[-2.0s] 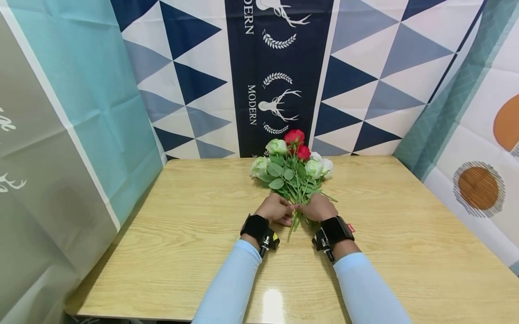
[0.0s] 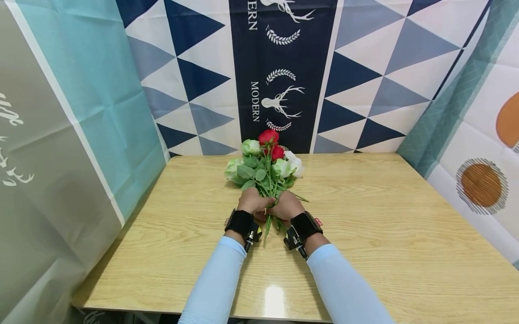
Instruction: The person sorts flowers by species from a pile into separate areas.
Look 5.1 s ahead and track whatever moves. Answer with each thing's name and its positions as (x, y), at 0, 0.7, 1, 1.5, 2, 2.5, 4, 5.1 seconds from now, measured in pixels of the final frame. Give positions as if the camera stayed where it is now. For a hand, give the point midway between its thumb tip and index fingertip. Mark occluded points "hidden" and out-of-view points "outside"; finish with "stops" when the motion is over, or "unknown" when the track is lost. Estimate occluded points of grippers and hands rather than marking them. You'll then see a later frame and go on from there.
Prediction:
bunch of mixed roses: (265, 173) (248, 173) (245, 174) (242, 174) (228, 171) (217, 170) (208, 170) (201, 168)
red rose with leaves: (268, 149) (252, 151) (248, 151) (247, 151) (236, 150) (225, 149) (212, 149) (211, 147)
pale green rose with leaves: (253, 160) (235, 162) (232, 162) (232, 159) (219, 158) (209, 156) (197, 158) (196, 155)
pale green rose with bare stem: (281, 174) (264, 174) (259, 175) (258, 174) (244, 173) (232, 172) (221, 171) (220, 170)
left hand: (278, 203) (263, 203) (258, 204) (259, 203) (244, 201) (230, 200) (215, 185) (215, 173)
right hand: (281, 213) (269, 212) (263, 214) (265, 214) (278, 201) (291, 196) (306, 188) (301, 162)

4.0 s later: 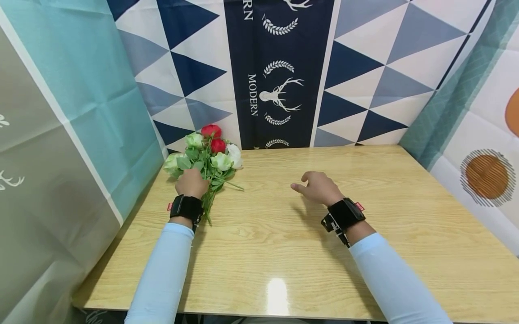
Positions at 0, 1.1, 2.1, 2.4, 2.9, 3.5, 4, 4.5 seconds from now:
red rose with leaves: (209, 145) (209, 143) (223, 134) (239, 138) (261, 143) (279, 155) stops
left hand: (214, 182) (213, 170) (234, 153) (250, 157) (270, 170) (289, 188) (289, 186) (285, 179)
right hand: (306, 183) (300, 157) (295, 153) (291, 154) (282, 160) (285, 164) (284, 164) (280, 167)

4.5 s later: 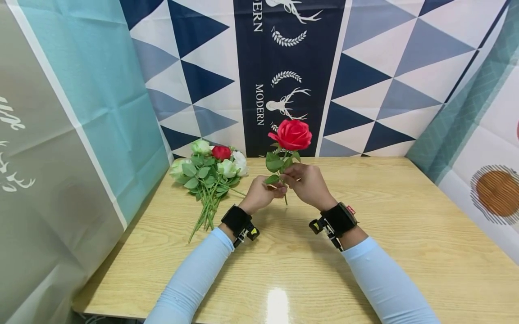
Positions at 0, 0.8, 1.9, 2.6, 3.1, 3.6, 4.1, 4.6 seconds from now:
red rose with leaves: (285, 163) (283, 158) (284, 179) (281, 194) (278, 208) (279, 212) stops
pale green rose with leaves: (200, 160) (200, 160) (200, 160) (200, 160) (199, 161) (193, 161) (190, 159) (200, 146)
left hand: (295, 189) (299, 187) (231, 178) (213, 184) (211, 185) (206, 179) (205, 173) (216, 165)
right hand: (290, 177) (292, 171) (295, 190) (296, 207) (294, 218) (295, 222) (296, 214) (291, 195)

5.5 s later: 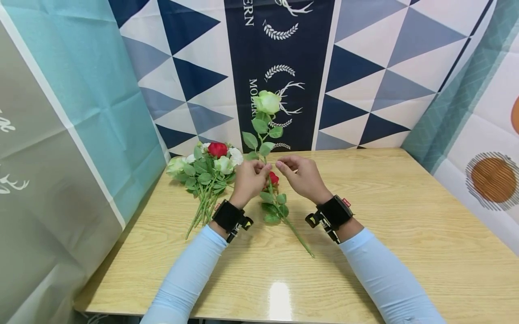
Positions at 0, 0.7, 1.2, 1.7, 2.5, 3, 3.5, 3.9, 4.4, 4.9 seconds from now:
pale green rose with leaves: (264, 144) (285, 155) (282, 155) (281, 164) (281, 159) (277, 154) (276, 157) (276, 157) (292, 144) (324, 134)
left hand: (278, 169) (298, 185) (297, 186) (296, 187) (299, 186) (296, 183) (298, 187) (298, 184) (269, 167) (233, 164)
right hand: (285, 162) (292, 168) (290, 169) (290, 173) (290, 170) (293, 177) (294, 182) (294, 179) (308, 165) (338, 153)

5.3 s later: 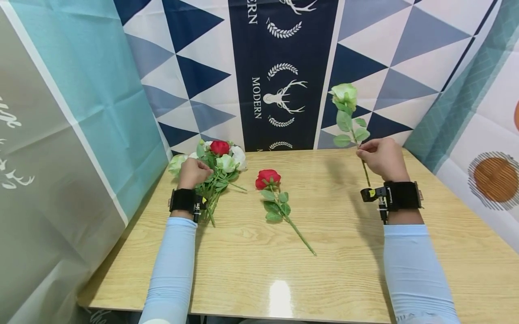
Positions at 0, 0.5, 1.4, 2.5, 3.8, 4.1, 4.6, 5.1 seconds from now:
pale green rose with leaves: (353, 134) (379, 148) (379, 174) (375, 175) stops
left hand: (219, 172) (218, 182) (216, 190) (214, 190) (220, 187) (220, 183) (226, 172) (231, 167)
right hand: (366, 152) (391, 163) (400, 188) (399, 190) (399, 185) (401, 180) (397, 167) (391, 155)

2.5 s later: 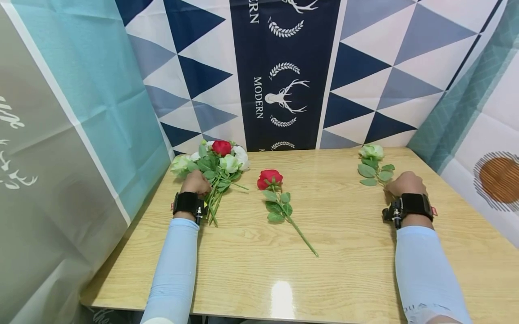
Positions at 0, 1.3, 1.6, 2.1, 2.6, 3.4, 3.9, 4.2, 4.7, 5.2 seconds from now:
pale green rose with bare stem: (226, 170) (225, 169) (222, 169) (223, 163) (224, 165) (229, 166) (239, 165) (244, 164) (254, 166) (269, 166)
left hand: (216, 190) (222, 187) (221, 183) (228, 172) (233, 168) (238, 166) (248, 164) (254, 163) (264, 166) (278, 164)
right hand: (402, 190) (402, 185) (404, 180) (401, 167) (395, 155) (382, 151) (359, 152) (345, 153) (311, 167) (295, 176)

